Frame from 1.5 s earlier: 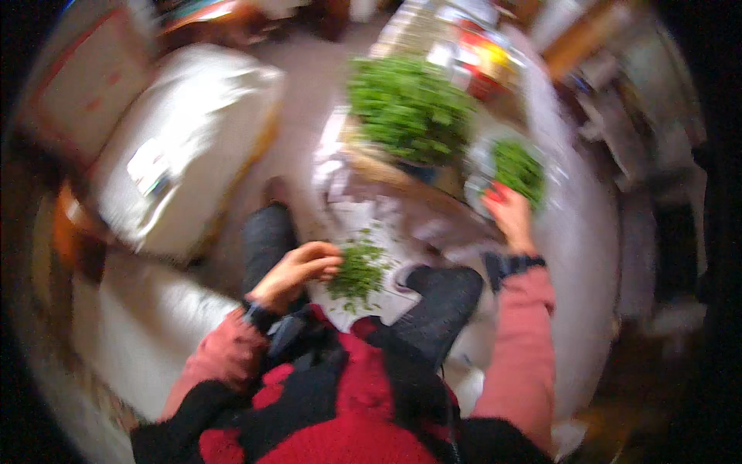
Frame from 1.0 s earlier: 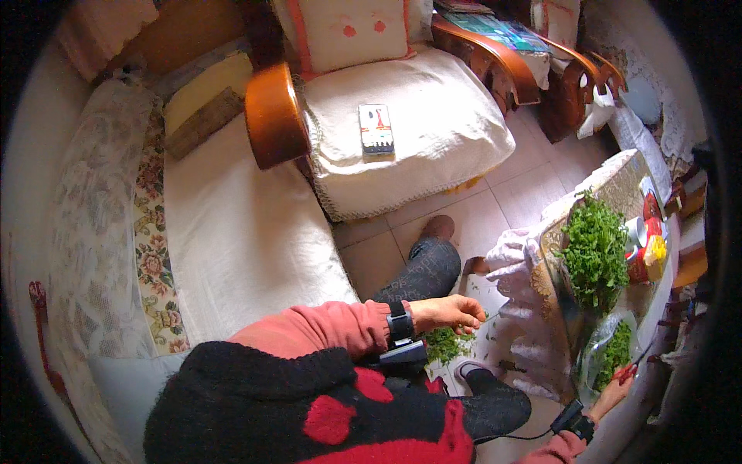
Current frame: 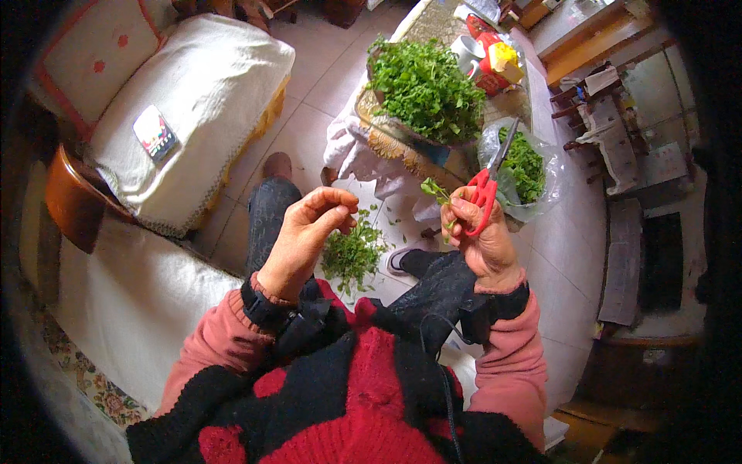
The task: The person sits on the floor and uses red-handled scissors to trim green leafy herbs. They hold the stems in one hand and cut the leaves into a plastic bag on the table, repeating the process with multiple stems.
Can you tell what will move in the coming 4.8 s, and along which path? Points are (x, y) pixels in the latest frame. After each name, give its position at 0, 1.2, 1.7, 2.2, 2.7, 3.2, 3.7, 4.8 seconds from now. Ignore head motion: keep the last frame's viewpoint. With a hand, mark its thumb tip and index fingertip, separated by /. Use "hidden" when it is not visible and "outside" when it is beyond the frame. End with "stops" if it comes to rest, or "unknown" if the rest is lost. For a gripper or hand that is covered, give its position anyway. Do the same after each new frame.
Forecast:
red-handled scissors: (489, 180) (449, 215) (450, 211) (434, 220) (434, 222) (429, 233) (443, 211) (480, 48)
small green herb sprig: (438, 195) (412, 240) (407, 239) (416, 234) (385, 249) (380, 243) (398, 229) hidden
left hand: (341, 209)/(350, 202) (360, 202)/(377, 206) (367, 210)/(373, 202) (405, 254)/(406, 243) (379, 215)/(385, 221) (387, 227)/(391, 237) (384, 230)/(397, 233) (342, 223)/(346, 225)
right hand: (452, 197)/(449, 201) (427, 241)/(433, 232) (427, 241)/(434, 230) (415, 245)/(422, 232) (424, 244)/(428, 236) (411, 249)/(415, 228) (417, 221)/(423, 207) (466, 63)/(470, 53)

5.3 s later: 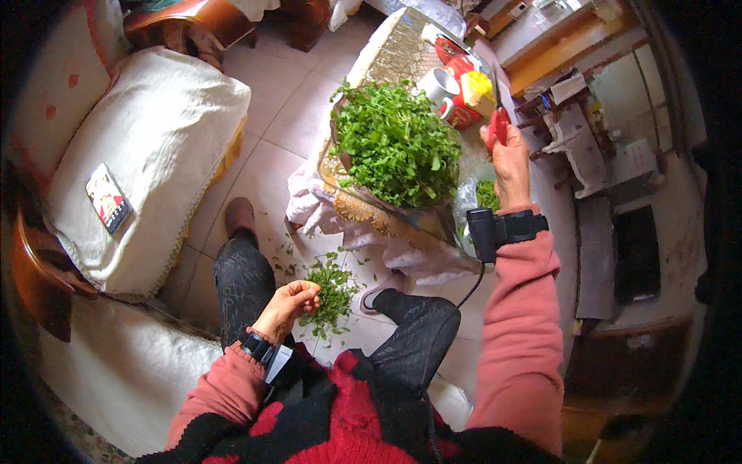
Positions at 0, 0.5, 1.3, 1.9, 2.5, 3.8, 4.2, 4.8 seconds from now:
red-handled scissors: (499, 116) (513, 211) (483, 236) (503, 266) (458, 283) (465, 224) (526, 246) (547, 276)
clear plastic bag of greens: (482, 200) (482, 200) (482, 200) (482, 200) (482, 200) (491, 215) stops
small green herb sprig: hidden hidden hidden (465, 280) (429, 297) hidden hidden hidden
left hand: (313, 289)/(317, 290) (304, 291)/(307, 290) (303, 290)/(306, 290) (376, 311)/(379, 295) (383, 336)/(393, 342) (338, 306)/(340, 297) (342, 310)/(345, 302) (354, 317)/(359, 307)
right hand: (482, 129)/(486, 125) (506, 222)/(507, 215) (480, 243)/(485, 235) (464, 288)/(478, 282) (424, 311)/(434, 302) (460, 232)/(469, 227) (501, 241)/(512, 242) (518, 267)/(525, 270)

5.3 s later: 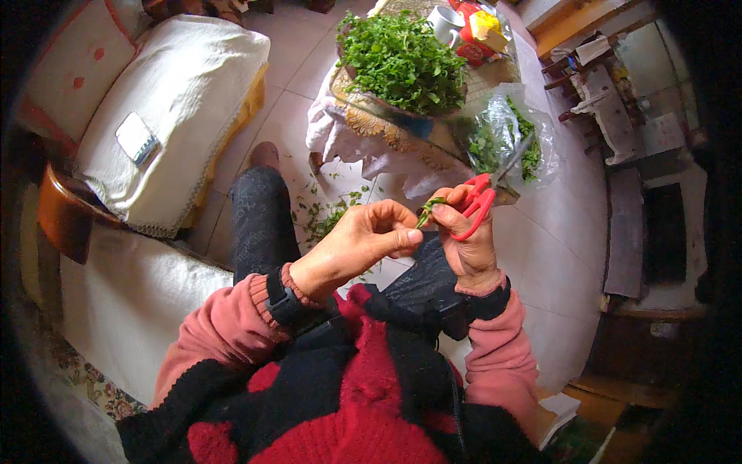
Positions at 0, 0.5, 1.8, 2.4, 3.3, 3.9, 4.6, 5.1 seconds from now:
red-handled scissors: (489, 186) (483, 177) (547, 154) (530, 152) (551, 130) (451, 169) (428, 164) (460, 197)
small green herb leaf: (429, 210) (398, 200) hidden hidden hidden hidden hidden hidden
long leafy herb sprig: hidden hidden hidden hidden (511, 140) (379, 207) (386, 220) (383, 216)
left hand: (417, 231)/(420, 229) (380, 218)/(387, 229) (370, 179)/(379, 179) (407, 196)/(414, 200) (413, 182)/(420, 173) (380, 200)/(381, 193) (384, 219)/(397, 220) (382, 213)/(394, 215)
right hand: (441, 208)/(452, 196) (445, 193)/(451, 195) (526, 142)/(526, 141) (520, 162)/(525, 153) (529, 140)/(528, 136) (404, 199)/(418, 186) (400, 195)/(414, 185) (429, 217)/(440, 209)

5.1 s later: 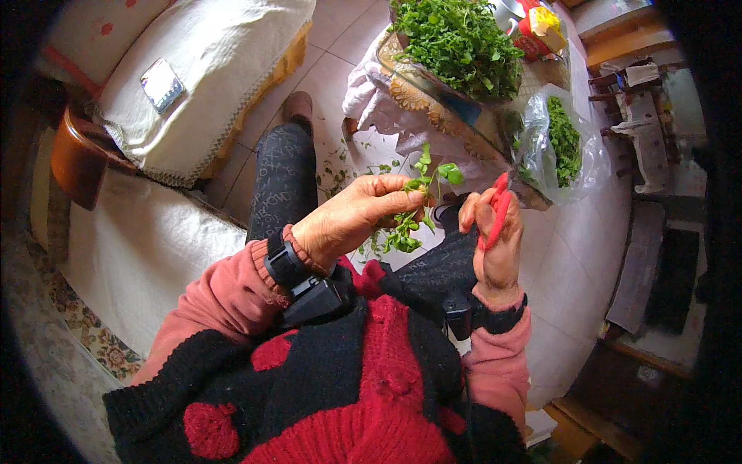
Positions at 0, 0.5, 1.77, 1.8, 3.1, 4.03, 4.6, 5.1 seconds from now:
red-handled scissors: (502, 195) (452, 237) (545, 183) (541, 183) (505, 190) (501, 202) (482, 195) (503, 200)
long leafy herb sprig: (417, 200) (407, 196) (441, 227) (440, 226) (429, 211) (424, 198) (428, 207) (422, 211)
left hand: (418, 196)/(429, 200) (410, 186)/(418, 195) (428, 232)/(434, 232) (428, 232)/(434, 233) (391, 172)/(406, 178) (429, 213)/(428, 207) (427, 223)/(426, 214) (420, 206)/(425, 212)
right hand: (466, 210)/(478, 204) (445, 263)/(468, 255) (505, 181)/(513, 186) (504, 185)/(512, 190) (452, 212)/(477, 199) (452, 220)/(472, 214) (445, 218)/(461, 203) (472, 211)/(486, 209)

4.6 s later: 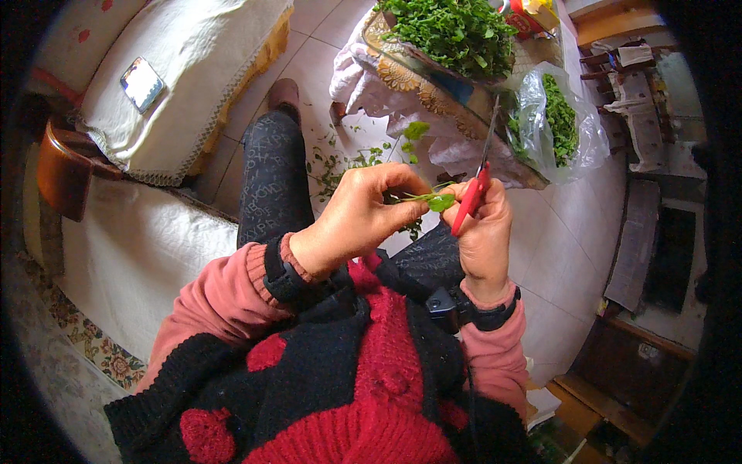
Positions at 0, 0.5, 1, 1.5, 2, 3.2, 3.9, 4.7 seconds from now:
red-handled scissors: (480, 177) (501, 182) (463, 185) (491, 179) (503, 196) (459, 177) (557, 151) (551, 127)
long leafy herb sprig: (424, 193) (418, 197) (422, 194) (414, 192) (405, 206) (414, 194) (513, 165) (504, 132)
left hand: (424, 210)/(422, 200) (415, 192)/(421, 198) (422, 191)/(426, 197) (416, 193)/(419, 197) (414, 193)/(417, 201) (425, 202)/(428, 195) (403, 179)/(405, 169) (388, 169)/(393, 164)
right hand: (442, 204)/(459, 187) (470, 195)/(484, 191) (436, 205)/(448, 188) (454, 208)/(463, 193) (469, 200)/(481, 189) (441, 191)/(450, 180) (524, 176)/(519, 162) (533, 130)/(541, 121)

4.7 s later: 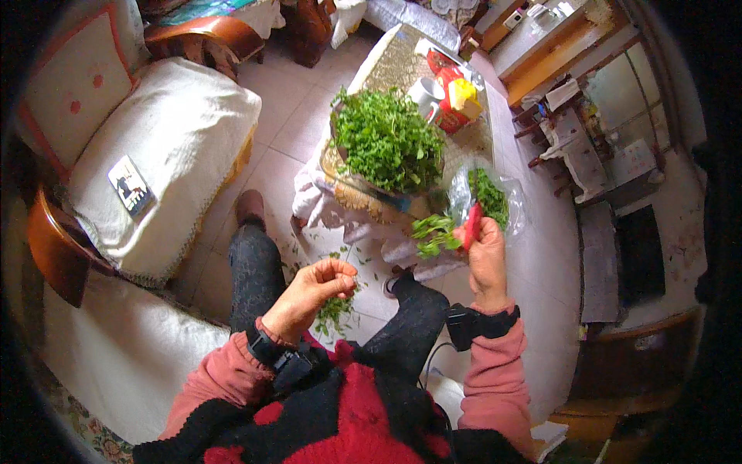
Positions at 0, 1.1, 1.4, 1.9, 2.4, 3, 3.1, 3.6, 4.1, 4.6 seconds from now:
red-handled scissors: (473, 220) (519, 153) (520, 206) (478, 196) (513, 188) (559, 188) (569, 186) (538, 212) (426, 304) (398, 300)
bushy green herb sprig: hidden hidden hidden hidden hidden (534, 178) (537, 177) (476, 212) (369, 274) (365, 272)
left hand: (352, 281)/(355, 275) (335, 272)/(337, 268) (357, 289)/(356, 285) (363, 285)/(362, 284) (363, 290)/(363, 287) (369, 291)/(369, 287) (370, 291)/(370, 286) (381, 275)/(394, 271) (354, 274)/(377, 265) (363, 276)/(370, 271)
right hand: (459, 227)/(465, 217) (499, 159)/(505, 163) (506, 212)/(505, 211) (476, 199)/(479, 192) (510, 192)/(509, 190) (550, 180)/(551, 177) (557, 179)/(557, 177) (521, 204)/(518, 199) (397, 313)/(398, 303) (385, 302)/(388, 293)

